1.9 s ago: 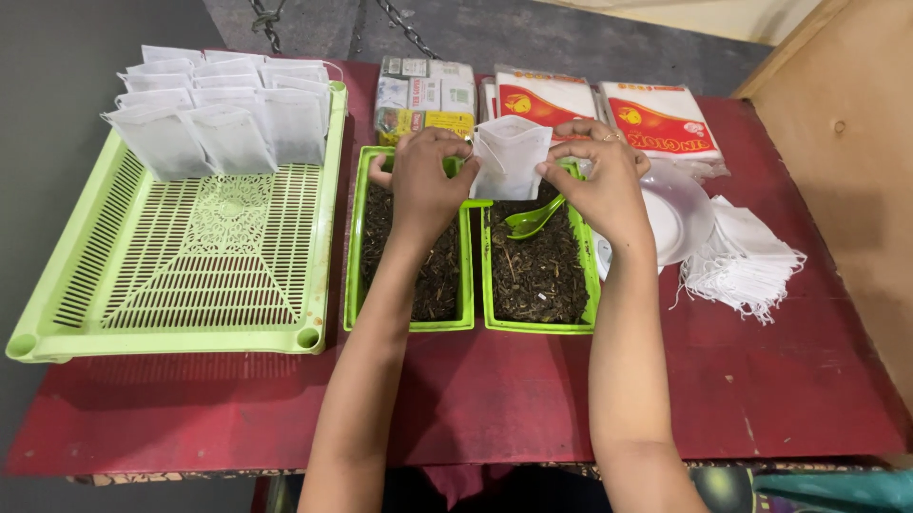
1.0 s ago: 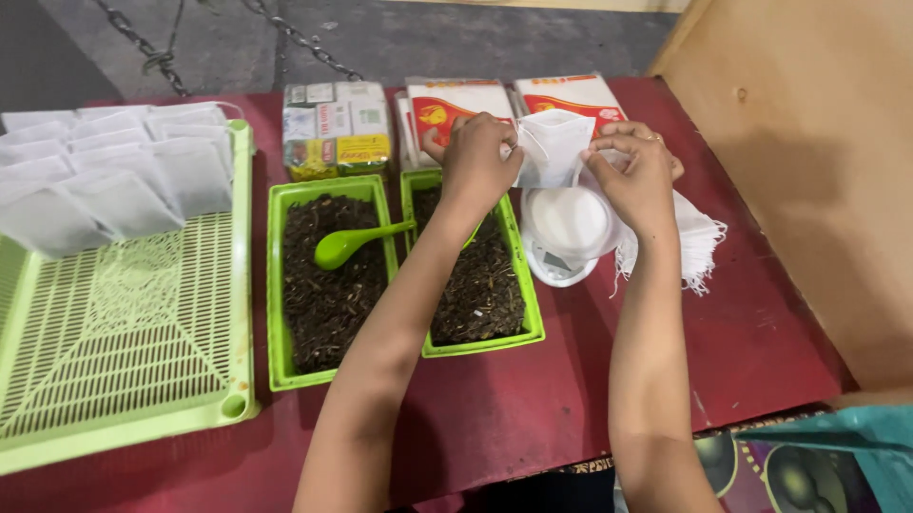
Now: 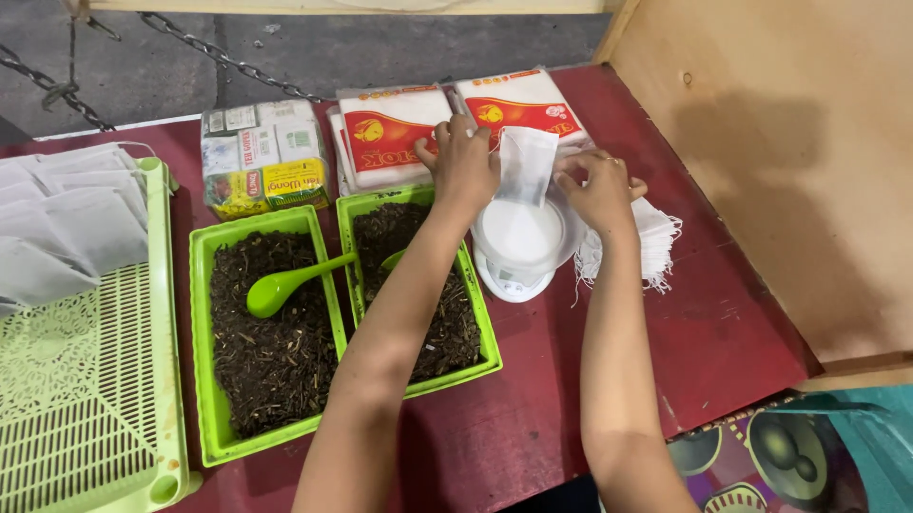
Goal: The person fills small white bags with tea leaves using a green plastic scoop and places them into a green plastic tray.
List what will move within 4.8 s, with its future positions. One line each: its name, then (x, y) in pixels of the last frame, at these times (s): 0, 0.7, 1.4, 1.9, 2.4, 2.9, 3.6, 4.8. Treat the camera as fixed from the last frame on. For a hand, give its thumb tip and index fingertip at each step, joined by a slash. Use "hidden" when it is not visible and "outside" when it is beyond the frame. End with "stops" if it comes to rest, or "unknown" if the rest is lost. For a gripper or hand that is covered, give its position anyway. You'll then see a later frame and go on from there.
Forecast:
small white filter bag: (525, 165) (525, 165) (525, 165) (529, 169) (530, 170) (439, 144) (71, 239) outside
left hand: (492, 159)/(487, 138) (484, 157)/(471, 132) (502, 163)/(487, 150) (508, 164)/(505, 157) (502, 166)/(499, 161) (407, 140)/(402, 134) (47, 240)/(49, 235) outside
right hand: (560, 179)/(559, 169) (581, 177)/(580, 166) (553, 174)/(561, 159) (548, 175)/(550, 165) (550, 180)/(561, 180) (465, 144)/(476, 136) (139, 212)/(145, 211) outside

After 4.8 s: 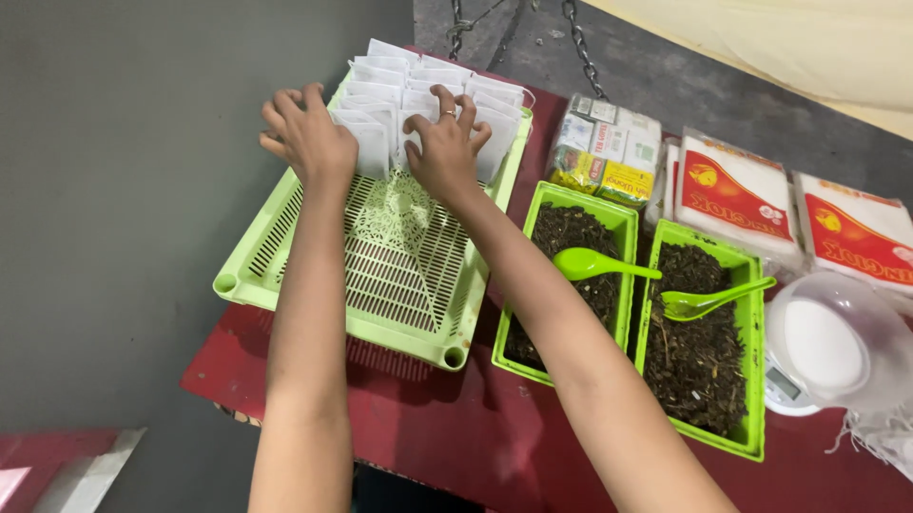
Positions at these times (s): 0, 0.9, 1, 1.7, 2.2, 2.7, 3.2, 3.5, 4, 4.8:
small white filter bag: (364, 148) (397, 158) stops
small white filter bag: hidden hidden hidden hidden hidden outside (822, 263) (743, 275) (710, 271) (749, 302)
left hand: (323, 135)/(321, 95) (661, 181)/(671, 181) (705, 197)/(713, 197) outside outside outside (775, 245)/(777, 231) (712, 246)/(701, 231) (666, 229)/(660, 225) (761, 285)/(749, 257)
right hand: (412, 147)/(406, 137) (707, 189)/(702, 177) (762, 205)/(758, 193) outside (902, 370)/(910, 362) outside (823, 304)/(878, 241) (795, 283)/(801, 239) (762, 319)/(767, 254) (766, 287)/(773, 285)

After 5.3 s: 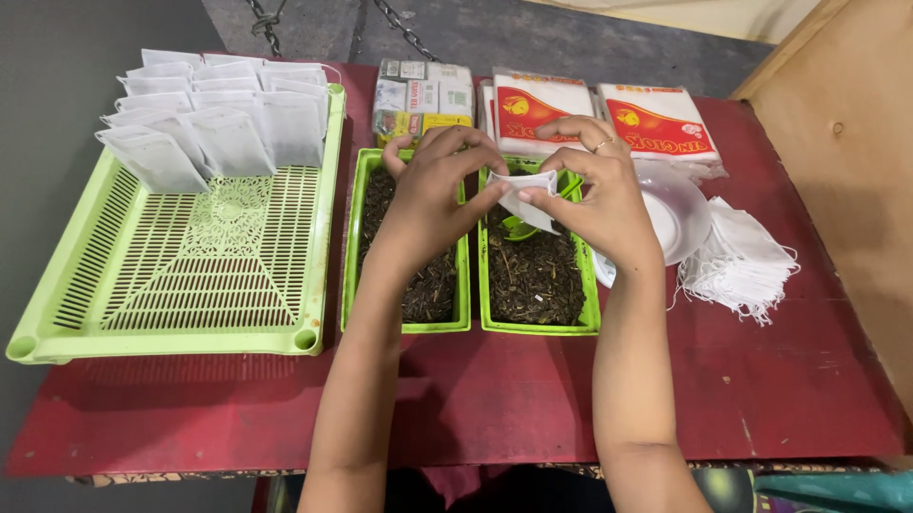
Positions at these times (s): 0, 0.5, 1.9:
small white filter bag: (524, 198) (507, 198) (504, 204)
right hand: (518, 192)/(541, 184) (523, 192)/(509, 175) (521, 175)/(522, 175)

